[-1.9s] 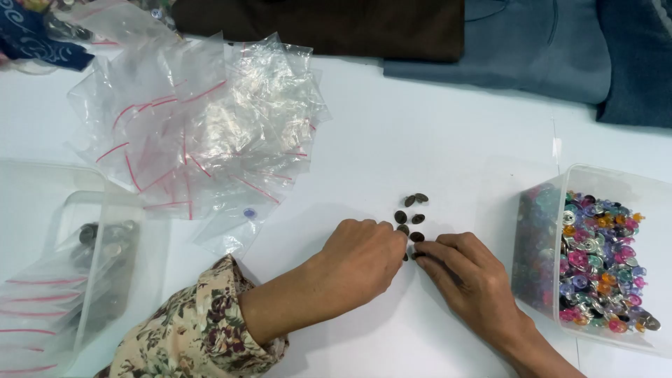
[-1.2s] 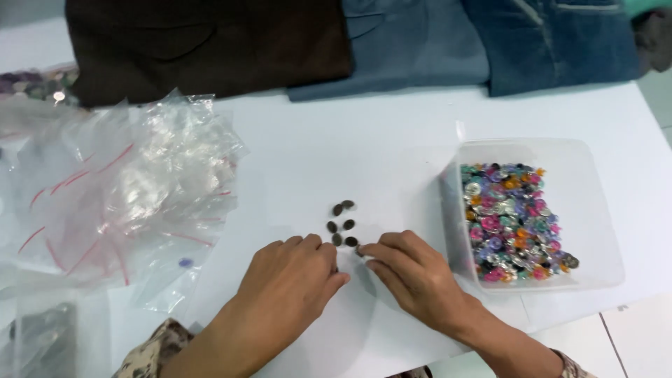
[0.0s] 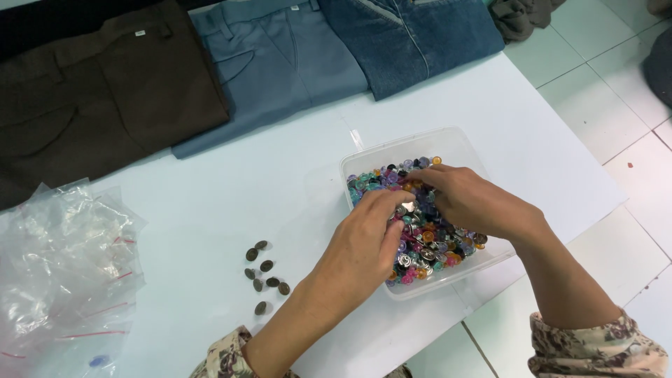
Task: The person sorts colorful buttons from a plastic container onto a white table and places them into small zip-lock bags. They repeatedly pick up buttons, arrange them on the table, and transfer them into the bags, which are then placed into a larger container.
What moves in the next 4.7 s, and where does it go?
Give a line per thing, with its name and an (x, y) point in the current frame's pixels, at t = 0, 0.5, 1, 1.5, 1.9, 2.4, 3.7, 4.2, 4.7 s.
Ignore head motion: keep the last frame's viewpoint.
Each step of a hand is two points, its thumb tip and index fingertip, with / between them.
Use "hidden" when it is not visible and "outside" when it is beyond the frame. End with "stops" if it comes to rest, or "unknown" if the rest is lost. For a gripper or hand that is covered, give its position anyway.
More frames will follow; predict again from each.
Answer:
right hand: (441, 195)/(409, 176) (465, 221)/(417, 200) (464, 212)/(429, 196) (440, 221)/(416, 200) (430, 203)/(401, 182) (467, 237)/(431, 210) (424, 209)/(404, 195) (457, 263)/(435, 224) (422, 217)/(404, 191)

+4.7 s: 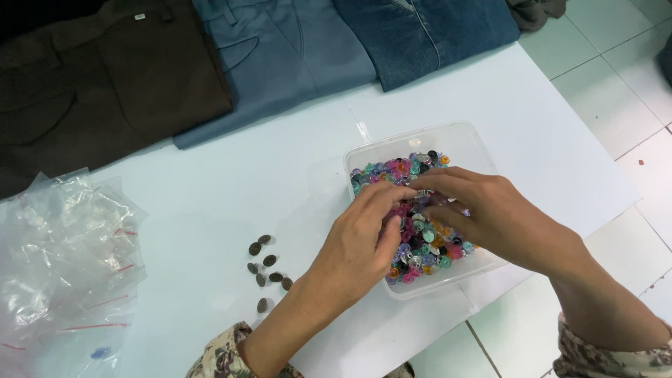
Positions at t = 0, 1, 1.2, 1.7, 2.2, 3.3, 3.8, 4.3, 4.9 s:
left hand: (393, 219)/(412, 194) (390, 218)/(412, 194) (391, 219)/(410, 194) (405, 225)/(413, 199) (403, 225)/(414, 202) (404, 257)/(397, 259) (416, 236)/(419, 237) (406, 227)/(413, 234) (404, 225)/(417, 215)
right hand: (429, 214)/(410, 186) (419, 239)/(412, 232) (424, 230)/(416, 223) (432, 230)/(420, 221) (434, 243)/(427, 240) (496, 218)/(496, 239) (478, 209)/(491, 231) (451, 231)/(438, 232) (463, 257)/(410, 245)

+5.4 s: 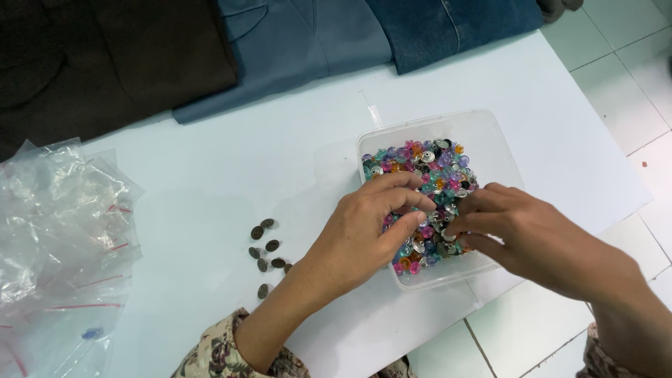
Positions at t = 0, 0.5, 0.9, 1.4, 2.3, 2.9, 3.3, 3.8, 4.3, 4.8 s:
dark bronze round button: hidden hidden (448, 233) (461, 238) (277, 297) stops
left hand: (419, 215)/(432, 208) (417, 215)/(431, 208) (435, 236)/(440, 218) (436, 255)/(442, 251) (259, 311)/(257, 308) (216, 305)/(215, 308) (209, 304)/(220, 297) (402, 259)/(428, 255) (416, 255)/(424, 243) (413, 238)/(426, 217)
right hand: (461, 245)/(446, 236) (443, 249)/(442, 250) (459, 240)/(453, 237) (459, 253)/(464, 227) (285, 310)/(276, 307) (297, 296)/(293, 293) (382, 317)/(373, 306) (444, 248)/(437, 242) (480, 229)/(420, 202) (442, 254)/(444, 257)

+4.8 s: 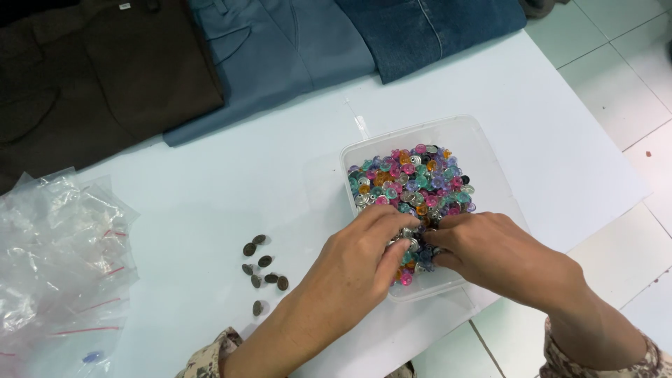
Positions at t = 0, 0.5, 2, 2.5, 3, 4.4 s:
left hand: (405, 243)/(417, 221) (404, 240)/(414, 223) (396, 233)/(411, 219) (393, 236)/(409, 222) (387, 231)/(402, 216) (376, 225)/(391, 212)
right hand: (440, 256)/(442, 259) (442, 252)/(437, 250) (404, 264)/(406, 258) (458, 228)/(433, 217) (413, 250)/(400, 251) (406, 243)/(397, 233)

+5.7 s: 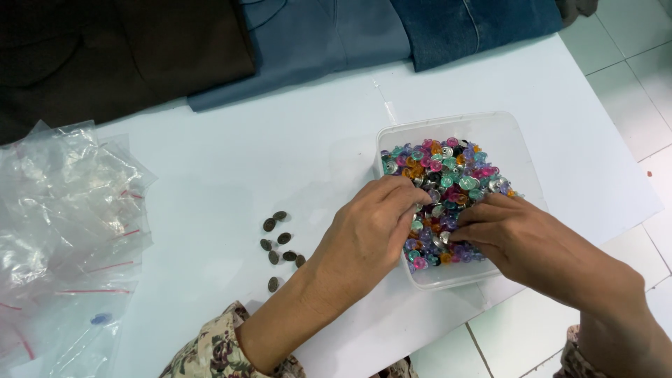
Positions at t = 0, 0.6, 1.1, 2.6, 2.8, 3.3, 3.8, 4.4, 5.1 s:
left hand: (408, 211)/(428, 198) (410, 210)/(428, 200) (410, 211)/(427, 199) (407, 212)/(424, 203) (405, 204)/(424, 198) (402, 204)/(423, 199) (404, 203)/(424, 196) (419, 214)/(415, 206) (411, 206)/(407, 209)
right hand: (472, 242)/(448, 240) (437, 226)/(431, 220) (493, 223)/(470, 210) (442, 198)/(435, 206) (464, 214)/(444, 208) (434, 189)/(426, 175) (440, 200)/(428, 189) (439, 195)/(422, 186) (487, 217)/(461, 198)

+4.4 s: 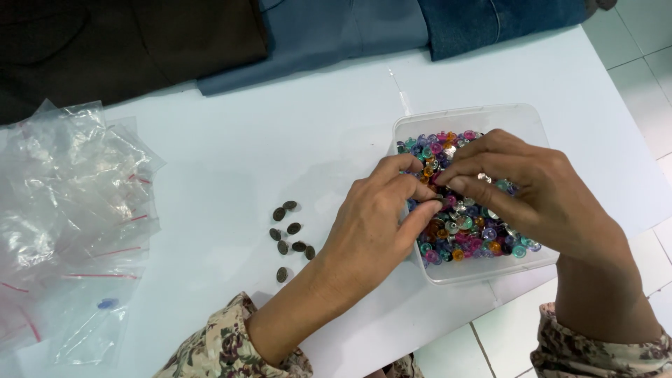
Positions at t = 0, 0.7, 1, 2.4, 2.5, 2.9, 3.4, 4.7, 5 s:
dark bronze round button: (438, 197) (433, 190) (431, 189) (430, 188) (431, 188) (430, 187) (429, 186) (438, 183) (435, 186)
left hand: (436, 206)/(431, 198) (428, 197)/(423, 201) (426, 197)/(421, 201) (426, 196)/(421, 202) (427, 196)/(420, 199) (428, 196)/(420, 199) stops
right hand: (458, 187)/(439, 177) (503, 212)/(476, 191) (506, 201)/(480, 192) (510, 209)/(481, 195) (508, 197)/(481, 186) (470, 167)/(442, 147) (454, 180)/(404, 163) (439, 194)/(425, 192) (465, 190)/(443, 197)

